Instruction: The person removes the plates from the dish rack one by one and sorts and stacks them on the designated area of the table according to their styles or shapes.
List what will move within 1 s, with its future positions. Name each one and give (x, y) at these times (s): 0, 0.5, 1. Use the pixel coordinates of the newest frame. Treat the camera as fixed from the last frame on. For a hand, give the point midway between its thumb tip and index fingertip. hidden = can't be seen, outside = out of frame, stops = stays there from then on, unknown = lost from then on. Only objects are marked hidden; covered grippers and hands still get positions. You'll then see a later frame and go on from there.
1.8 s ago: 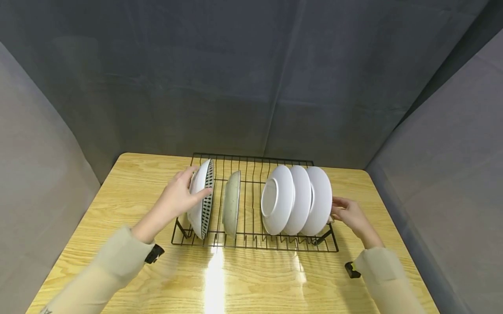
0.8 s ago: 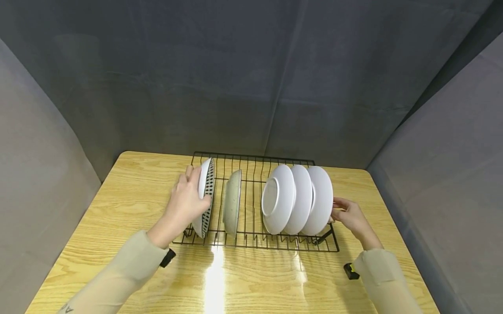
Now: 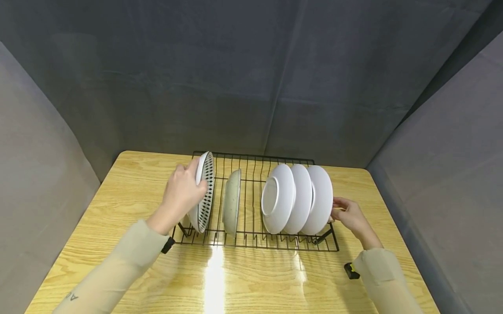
white plate with black patterned rim: (203, 192) (200, 175) (185, 154)
left hand: (210, 167) (200, 150) (169, 136)

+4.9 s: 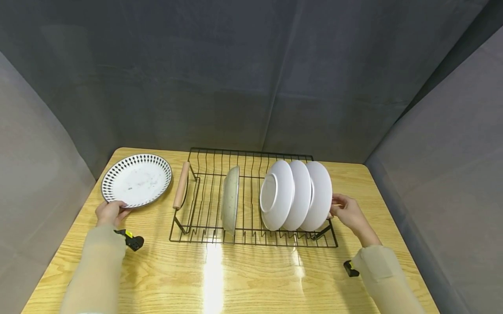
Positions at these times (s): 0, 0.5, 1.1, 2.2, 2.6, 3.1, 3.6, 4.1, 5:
left hand: (134, 199) (131, 198) (139, 170) (190, 178) (191, 182) stops
right hand: (332, 198) (332, 198) (332, 198) (332, 198) (332, 198) (334, 194) (343, 174) (331, 178) (327, 184)

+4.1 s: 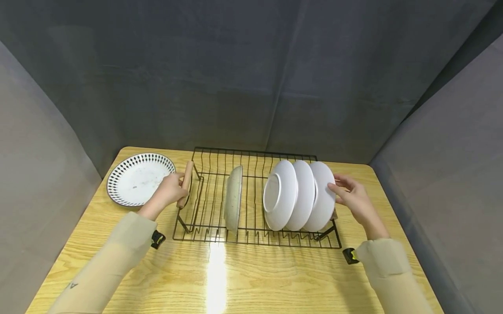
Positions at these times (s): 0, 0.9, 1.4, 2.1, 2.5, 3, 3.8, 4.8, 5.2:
white plate with orange sunburst design: (322, 196) (322, 196) (322, 196) (329, 187) (338, 178) (354, 165) (371, 170) (365, 188) (365, 192)
right hand: (335, 179) (331, 184) (332, 184) (346, 176) (358, 170) (378, 165) (384, 173) (366, 199) (363, 202)

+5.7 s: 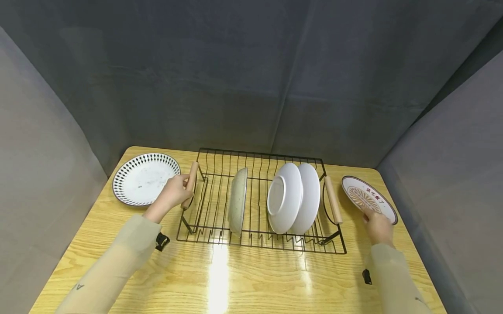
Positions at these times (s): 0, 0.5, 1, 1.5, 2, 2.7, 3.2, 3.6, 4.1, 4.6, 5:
right hand: (366, 209) (362, 213) (356, 216) (354, 218) (354, 219) (358, 188) (341, 174) (325, 180) (319, 187) stops

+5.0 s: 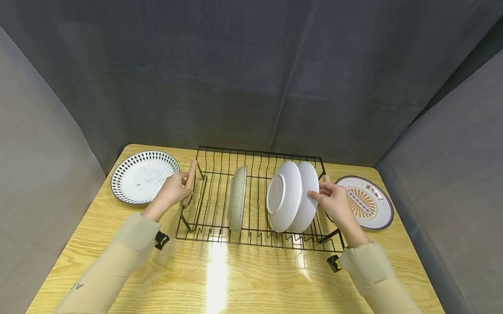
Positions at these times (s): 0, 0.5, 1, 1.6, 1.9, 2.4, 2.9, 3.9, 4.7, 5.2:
white plate with red Chinese characters: (307, 197) (309, 198) (315, 189) (336, 174) (357, 167) (381, 170) (381, 181) (373, 200) (365, 203) (365, 202)
right hand: (317, 187) (321, 187) (330, 181) (358, 172) (380, 169) (397, 175) (390, 185) (367, 208) (357, 214) (356, 215)

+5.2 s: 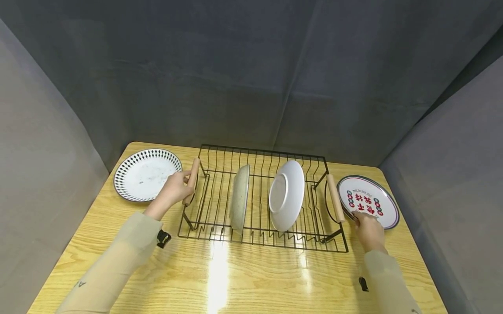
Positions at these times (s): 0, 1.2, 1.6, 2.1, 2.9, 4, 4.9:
right hand: (359, 215) (355, 215) (361, 196) (356, 174) (321, 175) (303, 188) (305, 189)

